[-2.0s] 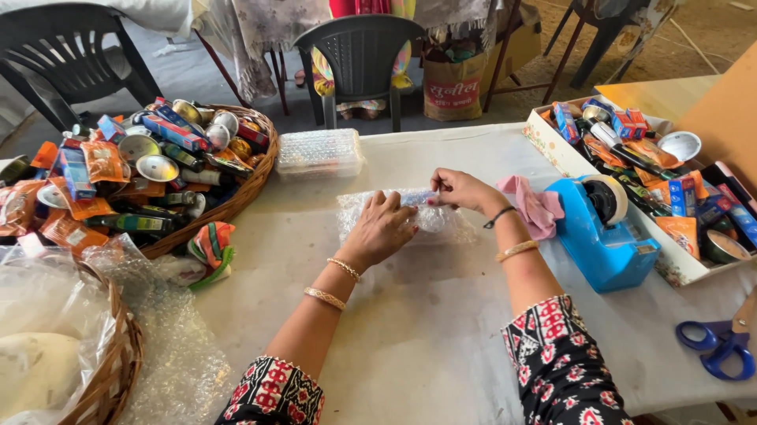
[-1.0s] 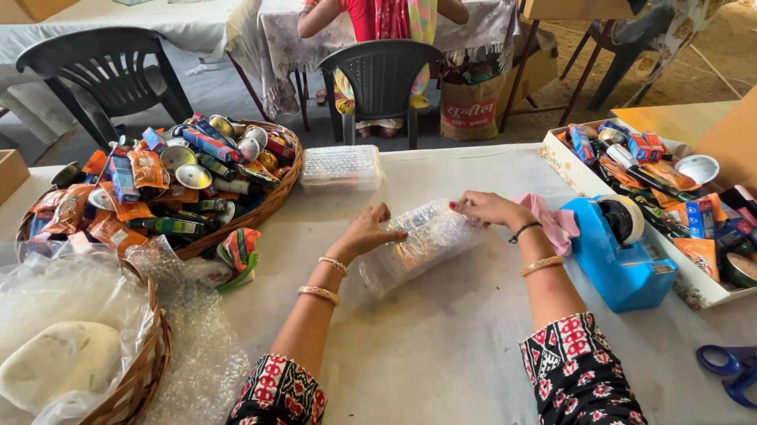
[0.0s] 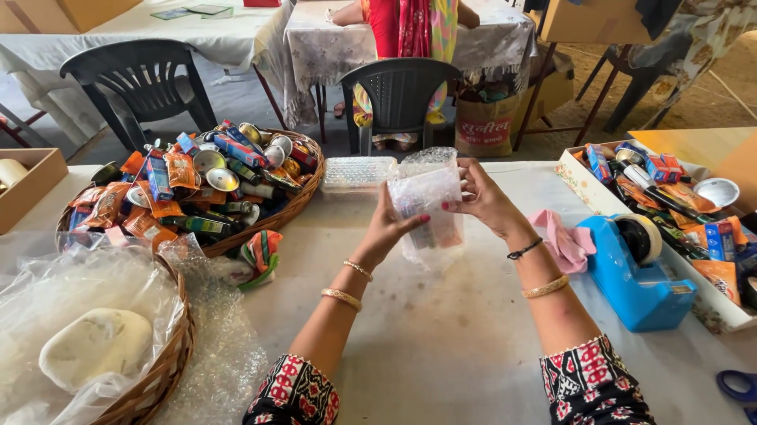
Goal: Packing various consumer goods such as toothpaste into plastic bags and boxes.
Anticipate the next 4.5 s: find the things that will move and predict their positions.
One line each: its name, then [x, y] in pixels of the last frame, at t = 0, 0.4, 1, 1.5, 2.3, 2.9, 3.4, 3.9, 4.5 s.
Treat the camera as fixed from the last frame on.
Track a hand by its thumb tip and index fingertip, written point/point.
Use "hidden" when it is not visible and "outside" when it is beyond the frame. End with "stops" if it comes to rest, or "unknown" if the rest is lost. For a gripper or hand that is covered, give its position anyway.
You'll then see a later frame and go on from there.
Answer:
bubble-wrapped clear plastic box of goods: [429, 210] [424, 220] [421, 233] [423, 232] [426, 233] stops
left hand: [425, 219]/[389, 177] [418, 197]/[400, 171] [417, 191]/[413, 186] [420, 194]/[414, 188] [418, 195]/[414, 182] [403, 179]/[408, 169] [427, 196]/[415, 166] [433, 199]/[419, 172] [435, 199]/[419, 176]
right hand: [444, 207]/[448, 166] [440, 211]/[440, 173] [429, 220]/[429, 195] [431, 216]/[426, 191] [433, 206]/[435, 182] [433, 200]/[437, 179] [433, 201]/[440, 183] [447, 199]/[457, 178] [443, 200]/[449, 179]

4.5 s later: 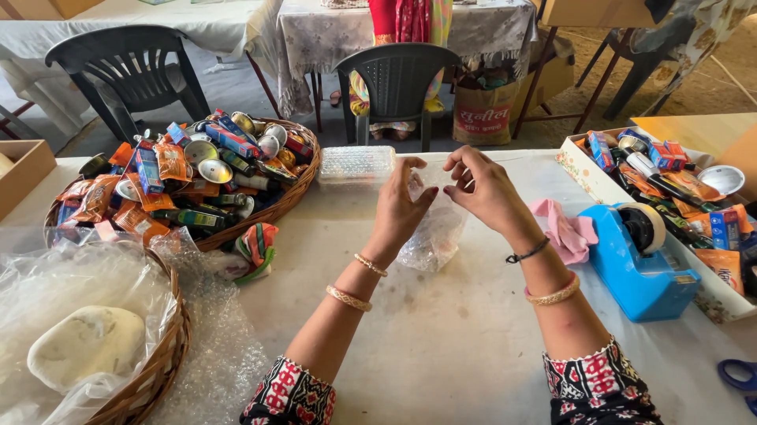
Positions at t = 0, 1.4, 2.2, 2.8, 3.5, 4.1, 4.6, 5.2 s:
left hand: [437, 189]/[420, 165] [427, 197]/[432, 186] [417, 186]/[426, 168] [425, 197]/[430, 183] [426, 195]/[430, 185] [425, 195]/[433, 187] [420, 190]/[422, 167] [422, 201]/[425, 182]
right hand: [444, 190]/[451, 168] [445, 175]/[449, 170] [440, 172]/[449, 168] [446, 201]/[442, 186] stops

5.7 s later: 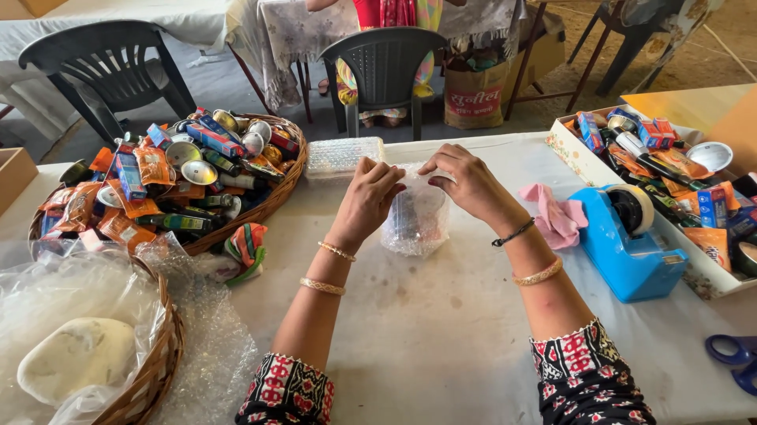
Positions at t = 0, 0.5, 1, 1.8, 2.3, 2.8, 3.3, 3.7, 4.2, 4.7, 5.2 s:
left hand: [404, 187]/[405, 173] [410, 189]/[410, 161] [409, 189]/[416, 175] [410, 190]/[417, 172] [410, 191]/[419, 174] stops
right hand: [429, 184]/[425, 171] [429, 184]/[427, 173] [427, 183]/[427, 171] [443, 177]/[433, 168] [441, 179]/[433, 161] [443, 181]/[435, 169] [446, 182]/[436, 170] [440, 182]/[433, 166] [444, 179]/[428, 177] [449, 175]/[438, 165] [560, 166]/[565, 150]

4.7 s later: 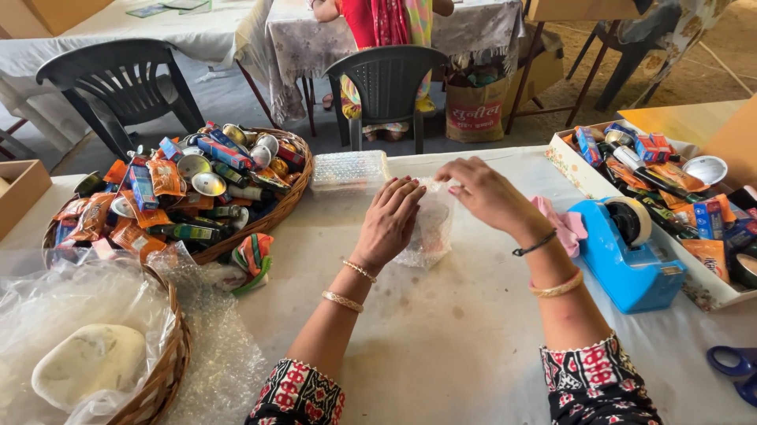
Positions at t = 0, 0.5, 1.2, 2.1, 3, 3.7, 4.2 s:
strip of clear adhesive tape: hidden hidden [644, 263] [668, 276] [456, 196] [435, 195] [430, 191]
right hand: [452, 188]/[442, 178] [560, 180]/[563, 165] [661, 253]/[664, 259] [675, 284]/[678, 283] [461, 190]/[467, 194] [440, 194]/[446, 195] [437, 196]/[434, 189]

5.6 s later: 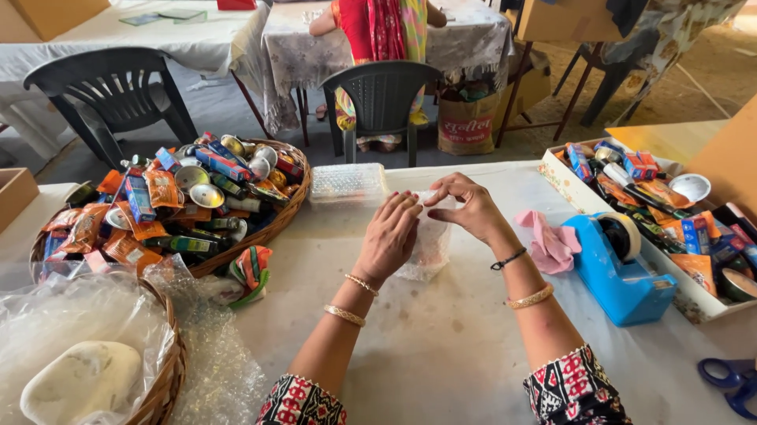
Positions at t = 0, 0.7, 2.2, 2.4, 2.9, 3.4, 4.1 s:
bubble-wrapped clear plastic box of goods: [423, 237] [423, 235] [414, 214] [414, 214] [414, 222] [417, 225] [414, 228]
left hand: [416, 220]/[421, 206] [426, 220]/[417, 182] [413, 225]/[388, 181] [410, 221]/[377, 181] [414, 221]/[386, 179] [420, 212]/[409, 182] [418, 215]/[412, 204]
right hand: [429, 219]/[429, 206] [436, 220]/[432, 191] [430, 231]/[423, 191] [427, 225]/[428, 171] [421, 216]/[425, 201] [420, 206]/[429, 198] [419, 207]/[423, 199]

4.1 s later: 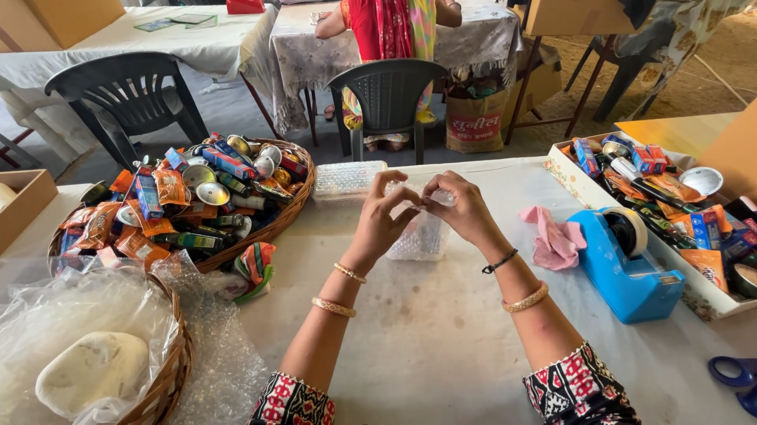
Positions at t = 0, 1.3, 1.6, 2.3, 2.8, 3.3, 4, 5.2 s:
left hand: [421, 212]/[415, 201] [425, 207]/[408, 178] [426, 204]/[413, 182] [426, 203]/[412, 184] [428, 204]/[413, 185] [429, 204]/[414, 185] [428, 203]/[411, 183] [402, 204]/[401, 192]
right hand: [422, 204]/[427, 197] [426, 201]/[430, 190] [443, 205]/[453, 188] [436, 197]/[439, 185] [450, 215]/[445, 183] [441, 209]/[460, 183] [445, 203]/[450, 186] [428, 208]/[425, 201]

